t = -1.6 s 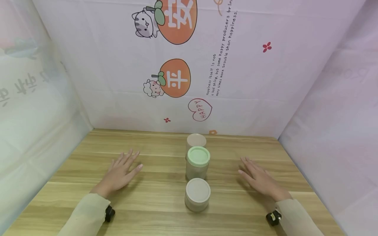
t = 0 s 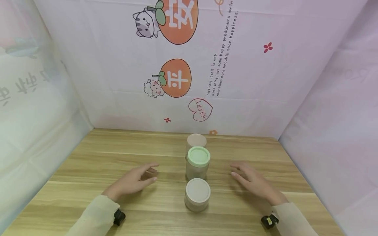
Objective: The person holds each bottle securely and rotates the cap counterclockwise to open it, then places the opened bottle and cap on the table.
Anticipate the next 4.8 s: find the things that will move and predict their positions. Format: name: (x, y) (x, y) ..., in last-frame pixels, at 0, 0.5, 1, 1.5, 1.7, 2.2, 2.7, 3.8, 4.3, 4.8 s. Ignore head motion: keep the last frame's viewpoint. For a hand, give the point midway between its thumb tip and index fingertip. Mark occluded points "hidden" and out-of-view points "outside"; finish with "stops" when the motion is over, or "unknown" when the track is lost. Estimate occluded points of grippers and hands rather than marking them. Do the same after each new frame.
left hand: (161, 171) (171, 179) (180, 185) (188, 192) (190, 194) (196, 195) (200, 194) (204, 194) (204, 194) (204, 197)
right hand: (236, 169) (229, 174) (222, 178) (214, 184) (210, 185) (204, 189) (198, 191) (194, 191) (193, 191) (196, 197)

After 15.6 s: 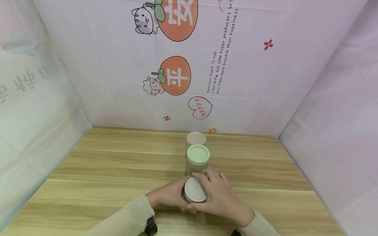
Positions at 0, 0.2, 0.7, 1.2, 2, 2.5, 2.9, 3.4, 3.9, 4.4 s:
beige screw lid: (196, 190) (196, 190) (196, 190) (196, 190) (197, 190) (197, 190) (197, 189) (197, 189) (200, 187) (204, 186)
right hand: (193, 190) (193, 190) (193, 191) (195, 191) (192, 192) (191, 191) (191, 190) (193, 189) (196, 187) (202, 185)

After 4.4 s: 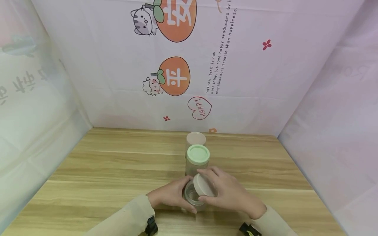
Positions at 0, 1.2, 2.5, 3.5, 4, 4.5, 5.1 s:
beige screw lid: (204, 186) (216, 186) (222, 194) (225, 201) stops
right hand: (202, 185) (212, 186) (222, 192) (225, 199) stops

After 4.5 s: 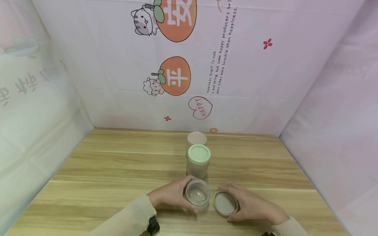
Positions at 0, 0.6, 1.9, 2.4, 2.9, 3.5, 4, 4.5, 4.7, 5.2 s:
left hand: (202, 197) (201, 193) (192, 162) (198, 158) (204, 158) stops
right hand: (226, 203) (224, 201) (221, 194) (220, 194) (219, 188) (217, 168) (208, 157) (198, 153) stops

